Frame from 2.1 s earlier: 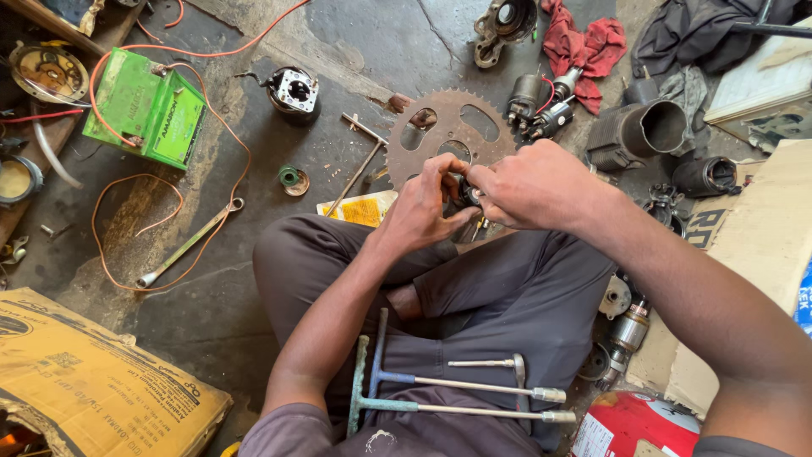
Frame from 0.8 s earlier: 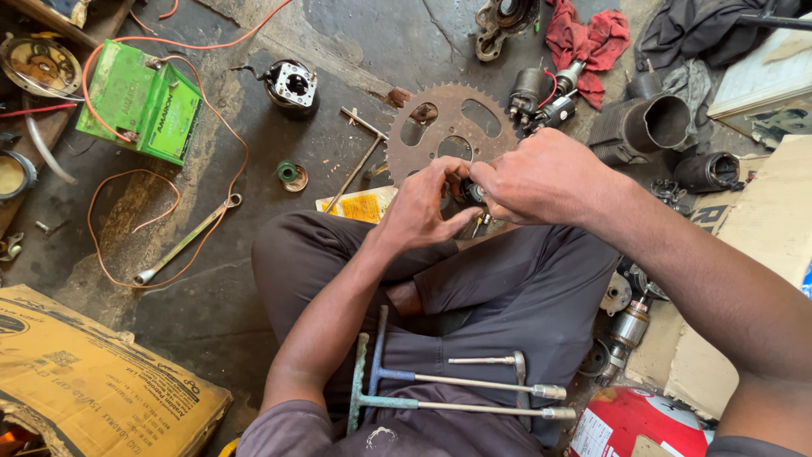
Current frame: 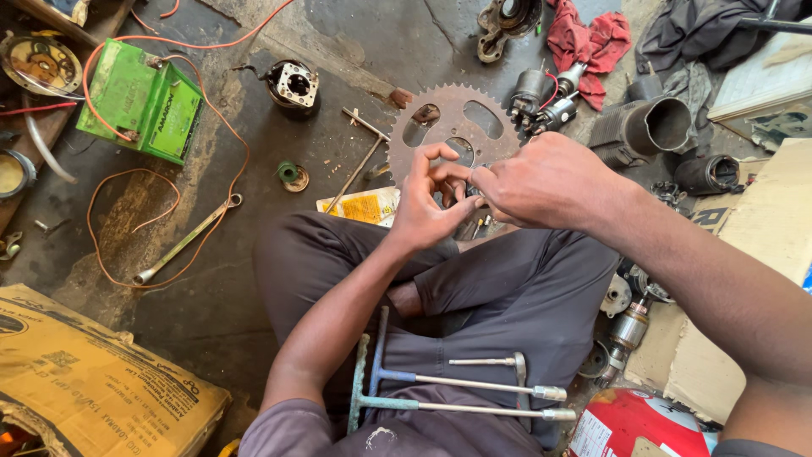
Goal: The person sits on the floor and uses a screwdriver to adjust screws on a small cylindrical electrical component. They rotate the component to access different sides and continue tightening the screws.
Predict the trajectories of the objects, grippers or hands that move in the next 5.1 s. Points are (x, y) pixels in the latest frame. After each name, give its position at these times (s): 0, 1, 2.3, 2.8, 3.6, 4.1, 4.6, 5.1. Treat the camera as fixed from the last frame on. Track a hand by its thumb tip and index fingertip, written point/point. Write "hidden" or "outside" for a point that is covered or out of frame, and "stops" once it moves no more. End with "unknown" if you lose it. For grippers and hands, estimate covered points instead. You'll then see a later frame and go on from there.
small copper nut: hidden (487, 192) (529, 269) (508, 256) (507, 193) (506, 150) stops
small copper washer: hidden hidden (484, 253) hidden hidden hidden hidden (503, 149)
left hand: (476, 202)/(452, 155) (481, 202)/(464, 166) (482, 256)/(487, 257) (488, 265)/(480, 254) (480, 284)/(465, 275) (480, 278)/(465, 267) (481, 265)/(466, 259) (481, 226)/(460, 182)
right hand: (494, 199)/(499, 175) (500, 206)/(494, 176) (545, 238)/(511, 238) (509, 254)/(496, 248) (518, 154)/(506, 141) (513, 155)/(508, 143) (506, 187)/(506, 166) (503, 189)/(503, 167)

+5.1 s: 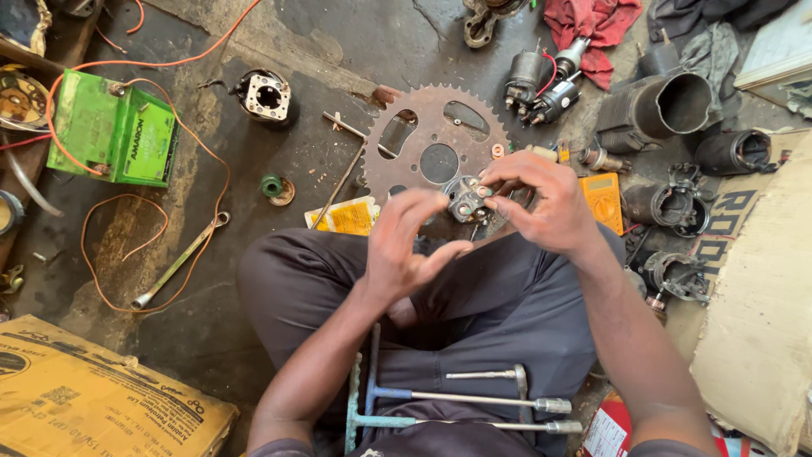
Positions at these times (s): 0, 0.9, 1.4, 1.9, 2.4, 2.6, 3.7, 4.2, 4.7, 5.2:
left hand: (467, 247)/(438, 203) (468, 227)/(461, 169) (466, 221)/(456, 169) (463, 220)/(455, 171) (461, 219)/(454, 172) (461, 219)/(453, 172) (481, 221)/(452, 165) (484, 220)/(456, 166) (486, 217)/(457, 156) (479, 222)/(458, 162)
right hand: (490, 202)/(489, 179) (484, 212)/(479, 179) (447, 229)/(481, 173) (447, 229)/(474, 174) (448, 223)/(476, 174) (449, 222)/(475, 173) (661, 335)/(769, 303) outside/(780, 364) (797, 185)/(746, 162) (546, 161)/(546, 138)

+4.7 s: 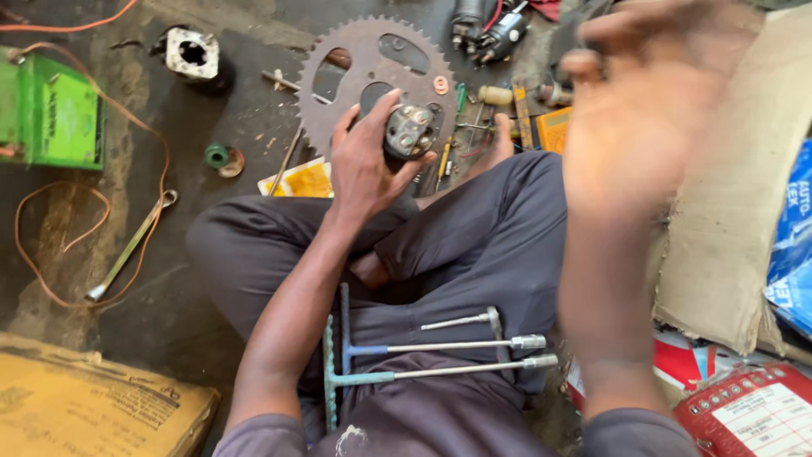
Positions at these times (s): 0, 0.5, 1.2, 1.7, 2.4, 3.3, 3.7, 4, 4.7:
screwdriver with pale yellow handle: (485, 94) (483, 96) (540, 90) (464, 101) (419, 93) (422, 97) (421, 99) stops
left hand: (432, 159)/(392, 95) (425, 164)/(393, 100) (431, 176)/(409, 93) (438, 161)/(415, 101) (428, 156)/(414, 98) (423, 158)/(413, 98) stops
right hand: (712, 65)/(665, 49) (494, 103)/(492, 80) (546, 90)/(541, 86) (469, 100)/(464, 85) (458, 116)/(446, 94) (455, 106)/(433, 80) (466, 95)/(437, 85) (458, 102)/(434, 90) (464, 117)/(450, 99)

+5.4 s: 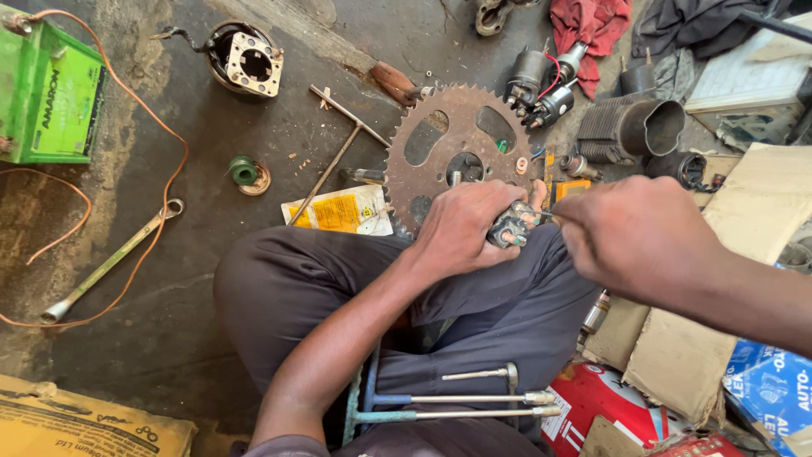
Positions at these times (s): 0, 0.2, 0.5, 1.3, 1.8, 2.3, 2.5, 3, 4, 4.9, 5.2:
screwdriver with pale yellow handle: (553, 216) (555, 217) (537, 218) (545, 217) (539, 217) (543, 216) (540, 217) (549, 223) (544, 215) (563, 240) (570, 249)
right hand: (563, 230)/(558, 211) (566, 226)/(563, 210) (579, 241)/(563, 216) (562, 236)/(569, 227) (569, 229)/(554, 206) (568, 241)/(568, 230) (589, 236)/(577, 212) (569, 231)/(556, 214) (576, 232)/(575, 227) (580, 243)/(552, 209) (556, 217)/(550, 209)

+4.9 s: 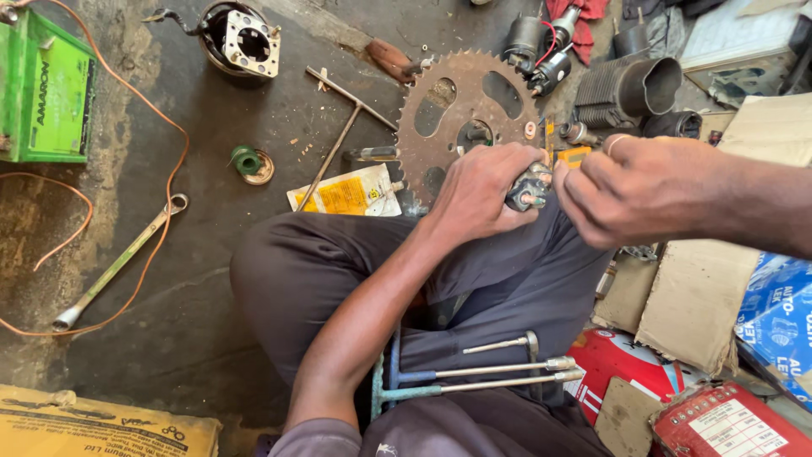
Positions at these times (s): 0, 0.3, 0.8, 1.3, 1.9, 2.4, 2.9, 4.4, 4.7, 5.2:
cylindrical starter solenoid: (527, 188) (528, 188) (525, 187) (528, 186) (517, 188) (514, 191) (512, 186) (504, 187) stops
screwdriver with pale yellow handle: (581, 194) (590, 202) (572, 186) (555, 171) hidden hidden (634, 155) (555, 186) (556, 195) (538, 181)
left hand: (533, 211)/(540, 155) (534, 213)/(541, 155) (533, 211)/(537, 158) (531, 211)/(538, 156) (525, 209)/(528, 161) (520, 214)/(527, 157) (524, 203)/(527, 156) (519, 211)/(522, 158) stops
right hand: (599, 195)/(568, 165) (574, 171)/(565, 165) (583, 200)/(561, 175) (575, 172)/(566, 162) (559, 192)/(569, 169) (568, 199)/(576, 178) (674, 169)/(658, 140) (552, 187)/(542, 174) (546, 186)/(536, 177) (549, 188)/(543, 177)

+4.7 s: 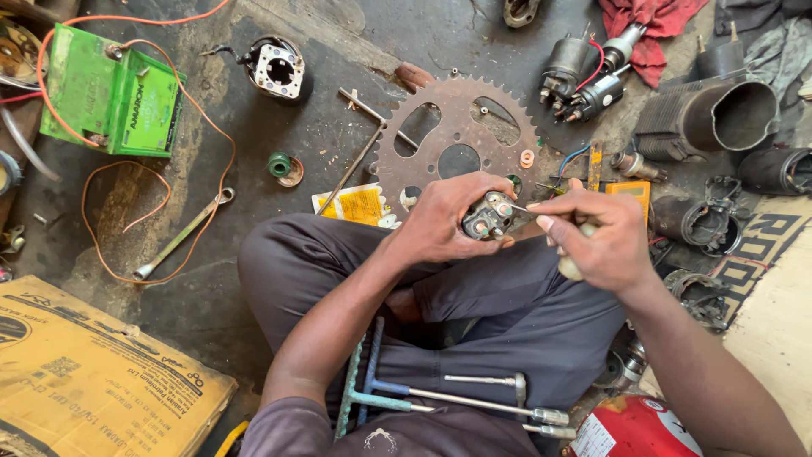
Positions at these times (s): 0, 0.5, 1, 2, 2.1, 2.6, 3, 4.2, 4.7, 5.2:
cylindrical starter solenoid: (487, 216) (485, 214) (485, 215) (488, 217) (487, 216) (486, 216) (488, 223) (502, 233) (490, 211) (483, 205)
screwdriver with pale yellow handle: (556, 231) (523, 213) (560, 230) (570, 202) (570, 201) (594, 231) (557, 233) (554, 261) (552, 250) (512, 197)
left hand: (506, 245)/(508, 190) (505, 243)/(506, 185) (503, 245)/(505, 186) (504, 247)/(508, 188) (503, 245)/(506, 186) (507, 246)/(504, 188) (502, 249)/(505, 192) (531, 254)/(521, 197) (502, 215)/(489, 156) (492, 226)/(478, 153)
right hand: (545, 220)/(534, 208) (541, 222)/(525, 209) (544, 216)/(533, 207) (553, 200)/(542, 194) (552, 200)/(541, 194) (546, 212)/(555, 191) (525, 221)/(518, 203) (534, 234)/(538, 211) (520, 214)/(524, 192) (503, 198)/(500, 175)

